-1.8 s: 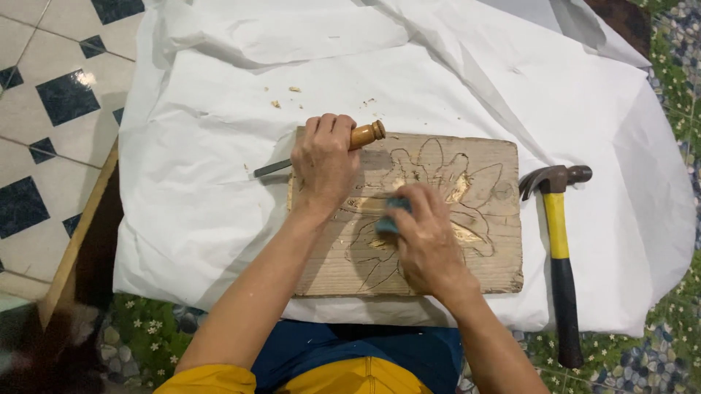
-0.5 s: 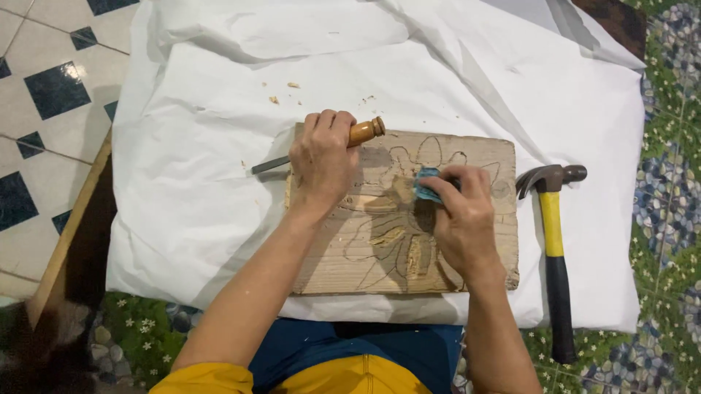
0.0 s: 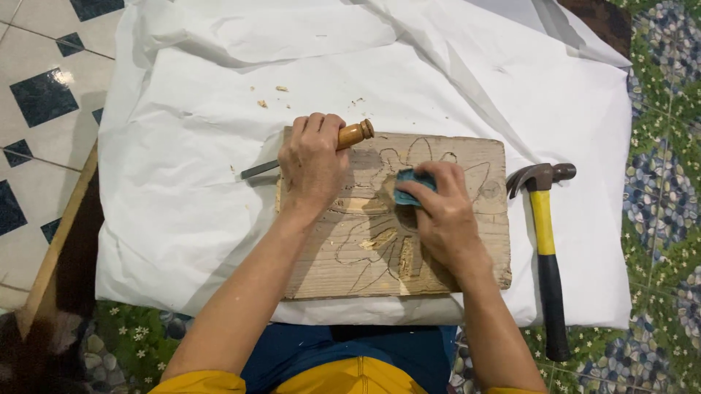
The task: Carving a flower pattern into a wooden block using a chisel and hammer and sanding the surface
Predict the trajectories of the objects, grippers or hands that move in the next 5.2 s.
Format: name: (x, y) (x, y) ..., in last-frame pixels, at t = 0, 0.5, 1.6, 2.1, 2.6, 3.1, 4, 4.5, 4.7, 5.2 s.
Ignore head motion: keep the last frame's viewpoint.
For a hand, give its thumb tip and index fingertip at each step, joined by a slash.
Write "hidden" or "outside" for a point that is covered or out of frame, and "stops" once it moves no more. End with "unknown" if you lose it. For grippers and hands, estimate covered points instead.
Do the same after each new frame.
chisel with wooden handle: (309, 151) (308, 151) (309, 151) (309, 150) (310, 151) (308, 151) (344, 214) (334, 224) (333, 223) (330, 232)
blue-backed sandpaper piece: (409, 187) (405, 189) (400, 180) (401, 187) (402, 184) (404, 193) (500, 216) stops
left hand: (344, 147)/(339, 131) (342, 144)/(339, 132) (342, 145)/(339, 131) (342, 142)/(339, 131) (344, 145)/(340, 130) (342, 141)/(340, 131) (382, 225)/(392, 202) (368, 232)/(381, 209) (365, 232)/(378, 209) (359, 236)/(369, 216)
right hand: (413, 194)/(400, 191) (407, 199)/(396, 191) (395, 188)/(390, 183) (392, 198)/(392, 194) (399, 194)/(392, 193) (404, 202)/(394, 202) (502, 219)/(503, 210) stops

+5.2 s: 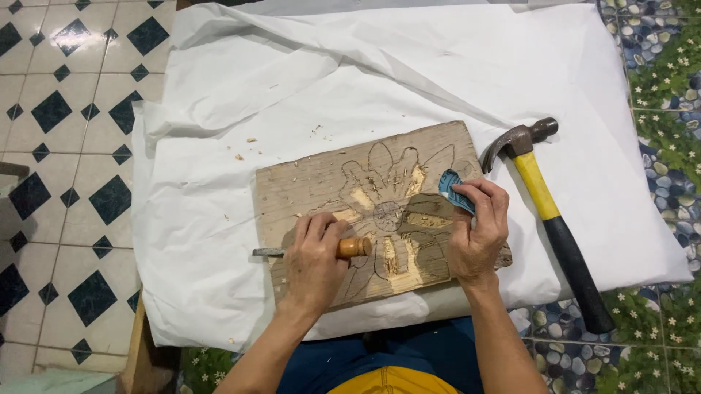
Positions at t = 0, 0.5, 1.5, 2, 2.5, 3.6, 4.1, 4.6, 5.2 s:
chisel with wooden handle: (313, 250) (339, 240) (294, 240) (314, 247) (271, 260) (320, 287) (293, 291) (322, 314) (318, 307)
blue-backed sandpaper piece: (455, 190) (454, 190) (454, 190) (455, 189) (455, 190) (461, 187) (469, 184) (469, 183) (464, 181)
left hand: (344, 247)/(345, 227) (369, 242)/(374, 210) (331, 237)/(323, 205) (349, 239)/(348, 210) (305, 244)/(296, 216) (346, 285)/(366, 252) (334, 279)/(335, 249) (365, 296)/(368, 283) (344, 305)/(361, 262)

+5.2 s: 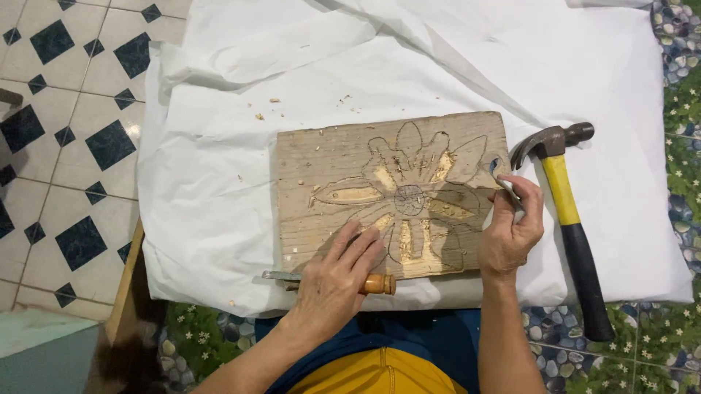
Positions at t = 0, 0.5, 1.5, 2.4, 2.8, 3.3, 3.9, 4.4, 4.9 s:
chisel with wooden handle: (330, 280) (322, 256) (305, 267) (293, 278) stops
left hand: (354, 282)/(380, 241) (358, 259)/(362, 245) (322, 269)/(353, 242) (326, 268)/(336, 263) (331, 265)/(336, 260) (323, 265)/(335, 259) (317, 272)/(334, 258) (319, 270)/(335, 258) (323, 263)/(334, 259)

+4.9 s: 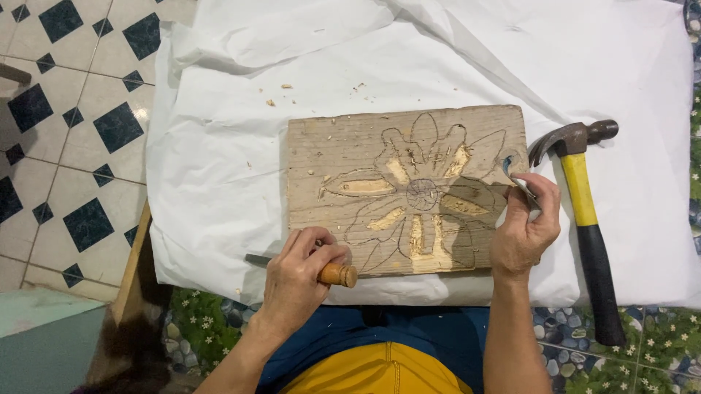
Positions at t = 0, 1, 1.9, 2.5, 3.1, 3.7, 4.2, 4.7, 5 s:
chisel with wooden handle: (301, 268) (302, 266) (285, 243) (380, 123) (379, 120) (284, 123) (311, 151) (492, 196) (477, 196)
blue-backed sandpaper piece: (515, 172) (512, 173) (514, 176) (516, 176) (510, 177) (285, 217) (300, 222) stops
left hand: (331, 255)/(343, 251) (331, 258)/(343, 250) (326, 240)/(335, 228) (413, 133)/(420, 112) (410, 135)/(416, 111) (327, 111)/(332, 102) (369, 164)/(360, 113) (530, 219)/(533, 204) (514, 216)/(519, 199)
right hand: (519, 189)/(514, 179) (515, 190)/(513, 178) (519, 183)/(519, 178) (524, 181)/(519, 177) (515, 180)/(512, 174) (292, 217)/(284, 205) (506, 205)/(525, 186) (576, 229)/(592, 194) (577, 202)/(591, 203)

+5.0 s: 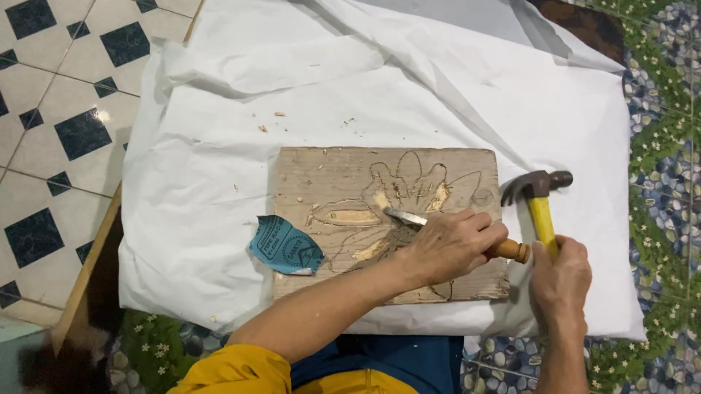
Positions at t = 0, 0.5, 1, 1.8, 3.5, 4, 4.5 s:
chisel with wooden handle: (458, 231) (457, 218) (453, 220) (452, 220) (455, 214) (453, 214) (448, 215)
yellow and black claw hammer: (552, 258) (587, 312) (561, 324) (540, 335) (520, 326) (515, 329) (511, 332)
left hand: (490, 251)/(495, 236) (499, 237)/(504, 220) (499, 242)/(496, 228) (497, 245)/(490, 231) (486, 222)/(494, 219) (487, 223)/(489, 217) (486, 224)/(487, 219)
right hand: (541, 240)/(552, 241) (568, 296)/(573, 296) (560, 301)/(552, 312) (537, 315)/(525, 319) (530, 301)/(520, 311) unknown

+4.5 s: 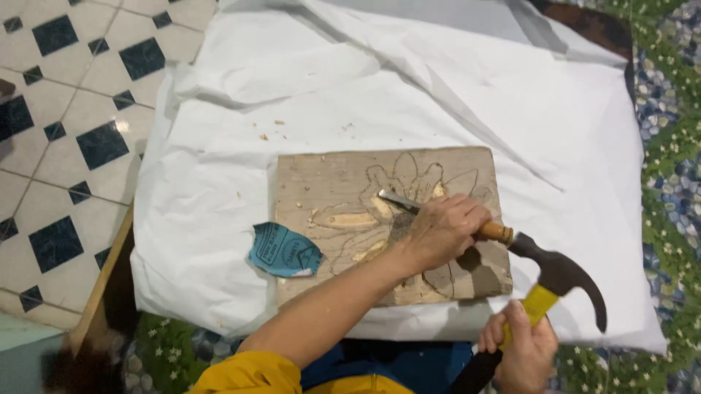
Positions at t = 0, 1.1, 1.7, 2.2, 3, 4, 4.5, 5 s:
chisel with wooden handle: (446, 216) (431, 203) (416, 179) (327, 135) (315, 137) (299, 143) (292, 138) (294, 140)
yellow and black claw hammer: (509, 334) (504, 320) (494, 316) (473, 304) (470, 302) (425, 161) (337, 109) (338, 107)
left hand: (484, 224)/(485, 220) (459, 204)/(473, 200) (466, 173)/(466, 158) (340, 108)/(330, 92) (324, 107)/(325, 106) (306, 108)/(305, 118) (299, 117)/(299, 125) (300, 111)/(294, 124)
right hand: (523, 353)/(517, 368) (510, 286)/(499, 317) (495, 279)/(495, 302) (472, 267)/(473, 289) (468, 265)/(471, 283) (360, 146)/(378, 140) (269, 104)/(291, 97) (268, 100)/(292, 91)

